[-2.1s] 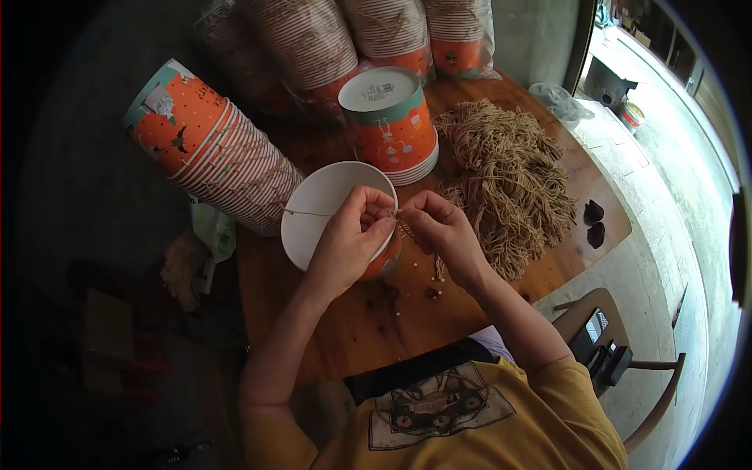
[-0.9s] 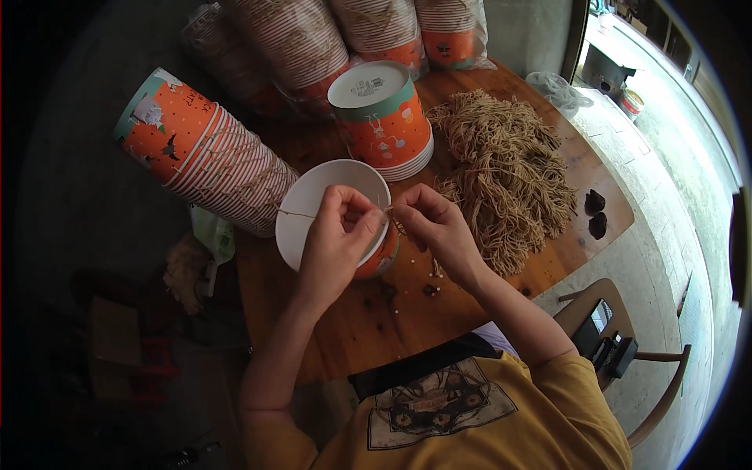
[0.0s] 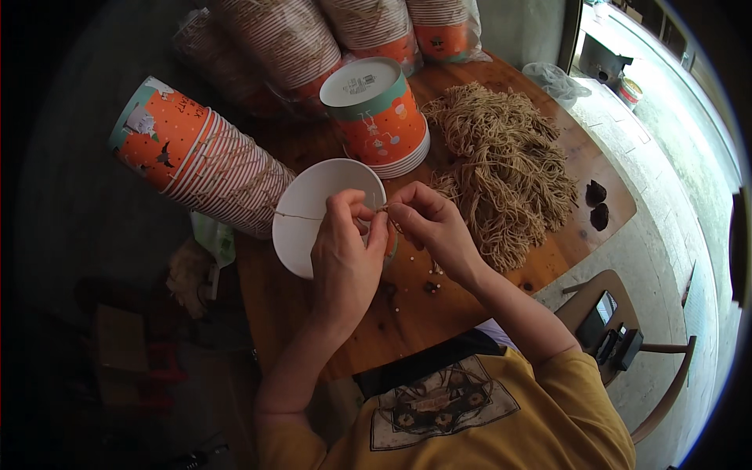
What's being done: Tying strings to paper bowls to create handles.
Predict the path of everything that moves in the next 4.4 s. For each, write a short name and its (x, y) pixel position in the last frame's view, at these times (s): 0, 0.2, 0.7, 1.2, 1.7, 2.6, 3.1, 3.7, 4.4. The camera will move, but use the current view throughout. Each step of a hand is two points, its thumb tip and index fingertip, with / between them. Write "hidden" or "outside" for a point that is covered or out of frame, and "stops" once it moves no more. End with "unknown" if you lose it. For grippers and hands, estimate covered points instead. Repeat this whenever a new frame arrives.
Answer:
left hand: (381, 218)/(363, 203) (380, 222)/(361, 205) (380, 221)/(366, 209) (378, 218)/(371, 211) (371, 212)/(378, 213) (373, 210)/(378, 217) (379, 211)/(379, 216) (381, 208)/(386, 215) (375, 214)/(381, 219)
right hand: (394, 207)/(391, 211) (393, 206)/(392, 211) (393, 208)/(390, 214) (391, 209)/(389, 213) (390, 210)/(390, 208) (390, 219)/(395, 205) (394, 214)/(393, 214) (395, 219)/(401, 208) (398, 226)/(402, 214)

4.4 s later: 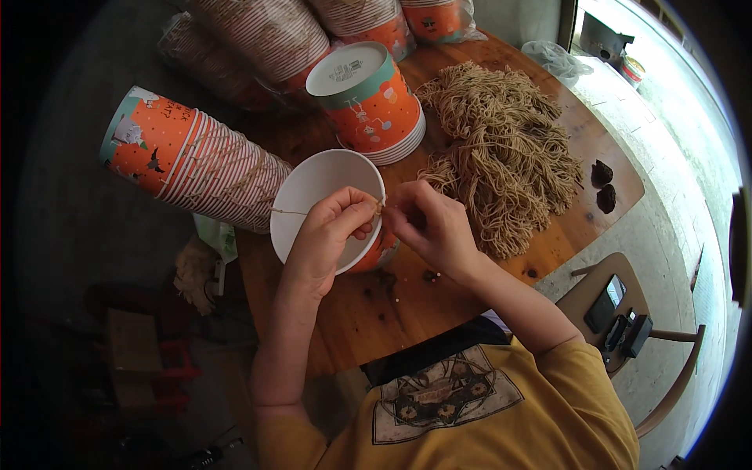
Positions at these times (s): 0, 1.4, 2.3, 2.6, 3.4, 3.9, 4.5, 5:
left hand: (368, 203)/(374, 207) (379, 205)/(377, 208) (385, 201)/(383, 205) (380, 206)/(380, 204) (378, 198)/(373, 190) (380, 202)/(375, 195) (374, 200)/(366, 196) (374, 200)/(366, 197)
right hand: (392, 214)/(396, 201) (393, 213)/(392, 193) (399, 216)/(398, 198) (399, 206)/(400, 202) (404, 202)/(400, 207) (394, 212)/(399, 199) (396, 212)/(404, 195) (408, 213)/(408, 201)

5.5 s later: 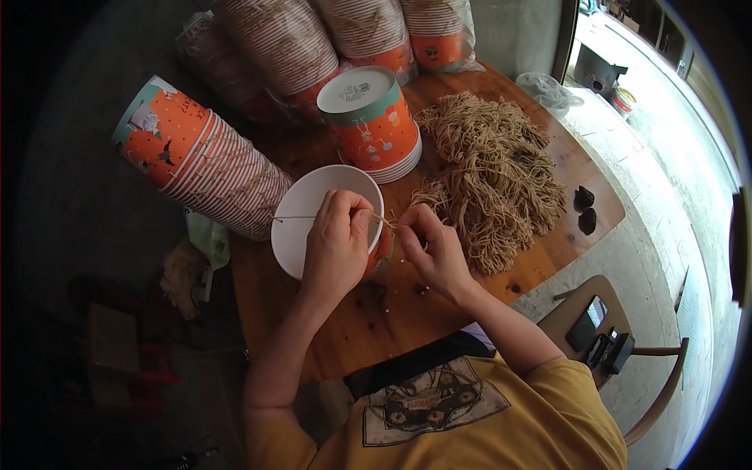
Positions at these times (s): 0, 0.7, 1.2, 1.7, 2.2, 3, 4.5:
tan twine string: (313, 216) (309, 215) (304, 212) (353, 206) (331, 186) hidden (320, 218)
left hand: (365, 213)/(361, 211) (363, 220)/(363, 217) (350, 219)/(351, 214) (333, 200)/(338, 195) (296, 167)/(304, 166) (290, 201)/(293, 168) (289, 210)/(292, 200)
right hand: (403, 229)/(405, 227) (387, 234)/(393, 223) (382, 239)/(390, 232) (388, 237)/(390, 225) (380, 211)/(369, 205) (354, 238)/(358, 232) (354, 238)/(361, 227)

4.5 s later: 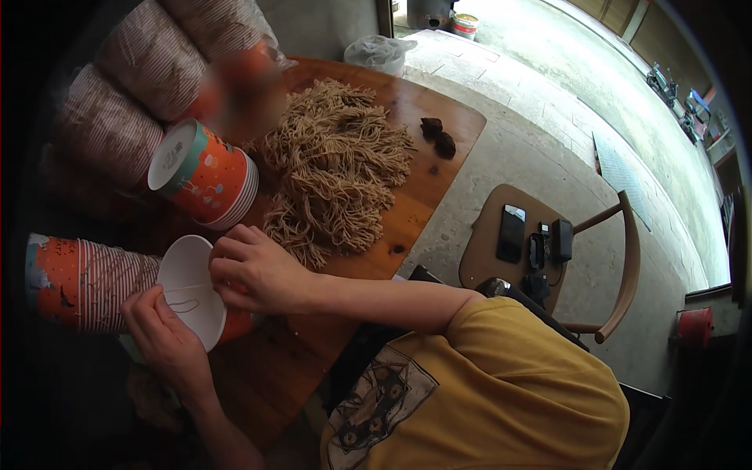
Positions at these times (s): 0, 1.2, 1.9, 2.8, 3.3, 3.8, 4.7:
orange paper bowl with teal band: (201, 294) (198, 301) (197, 298) (194, 297) (185, 305) hidden hidden
tan twine string: (184, 290) (187, 316) hidden hidden (156, 315) (112, 297) (63, 270)
left hand: (156, 298)/(155, 288) (341, 264)/(393, 229) (204, 304)/(187, 267) (212, 311)/(208, 292) (192, 300)/(193, 286) (75, 359)/(67, 337) unknown
right hand: (224, 290)/(222, 277) (212, 297)/(214, 279) (214, 308)/(211, 288) (229, 298)/(223, 285) (237, 299)/(228, 292) (59, 164)/(61, 181) (39, 190)/(40, 200)

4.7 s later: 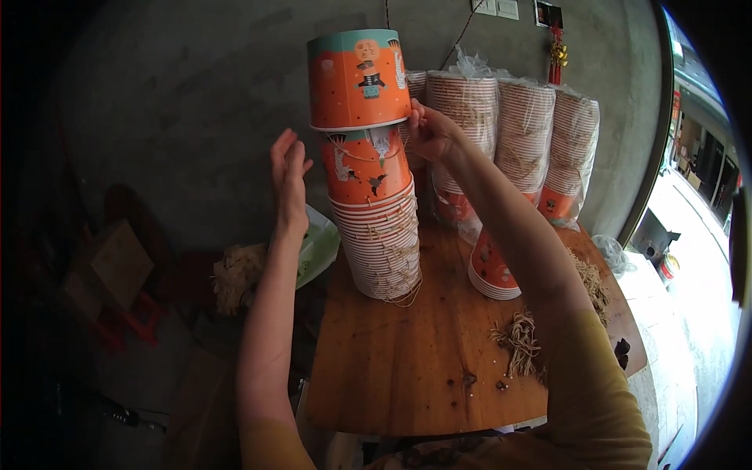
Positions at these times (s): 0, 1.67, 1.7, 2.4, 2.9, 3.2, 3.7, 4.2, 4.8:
orange paper bowl with teal band: (358, 80) (364, 149) stops
orange paper bowl with teal band: (493, 258) (505, 245) (505, 245) (524, 178) (449, 283) (447, 310) stops
tan twine string: hidden hidden hidden hidden hidden hidden (451, 405) (486, 394) (489, 388)
left hand: (297, 142)/(291, 130) (373, 268)/(366, 251) (383, 274)/(378, 258) (446, 277)/(447, 269) (438, 284)/(431, 267) (461, 338)/(457, 328) (469, 431)/(476, 384) (476, 391)/(481, 386) (474, 395)/(470, 393)
right hand: (413, 97)/(411, 104) (486, 248)/(493, 209) (487, 246)/(493, 209) (516, 162)/(520, 144) (539, 322)/(530, 308) (522, 351)/(517, 344) (449, 426)/(445, 422) (499, 399)/(493, 397) (509, 386)/(509, 396)

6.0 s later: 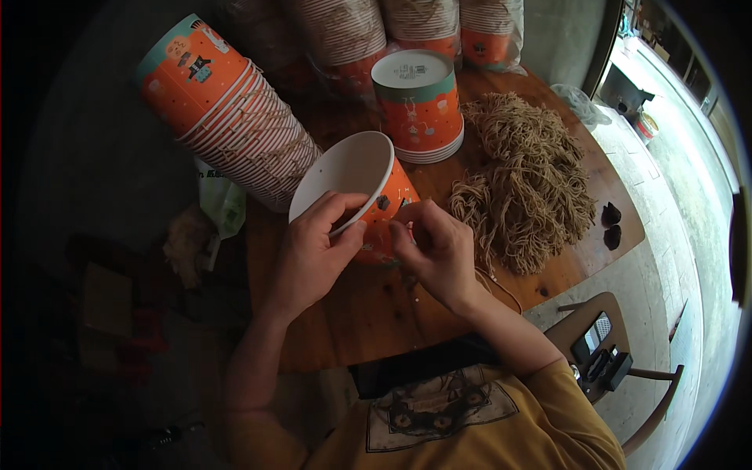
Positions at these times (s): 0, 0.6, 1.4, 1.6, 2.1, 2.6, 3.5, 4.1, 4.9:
tan twine string: (488, 280) (488, 277) (392, 204) (385, 189) (388, 170) (399, 188) (407, 177) (404, 184) (405, 192)
left hand: (361, 227)/(368, 205) (375, 231)/(385, 208) (363, 195)/(370, 189) (363, 183)/(370, 171) (391, 198)/(395, 192) (393, 181)/(402, 180) (400, 180)/(409, 181) (400, 196)/(405, 179) (397, 199)/(399, 174)
right hand: (395, 228)/(404, 223) (389, 228)/(402, 222) (408, 217)/(418, 210) (400, 199)/(406, 187) (392, 184)/(389, 182) (382, 162)/(379, 158) (403, 210)/(419, 206) (416, 182)/(417, 166) (411, 200)/(414, 190)

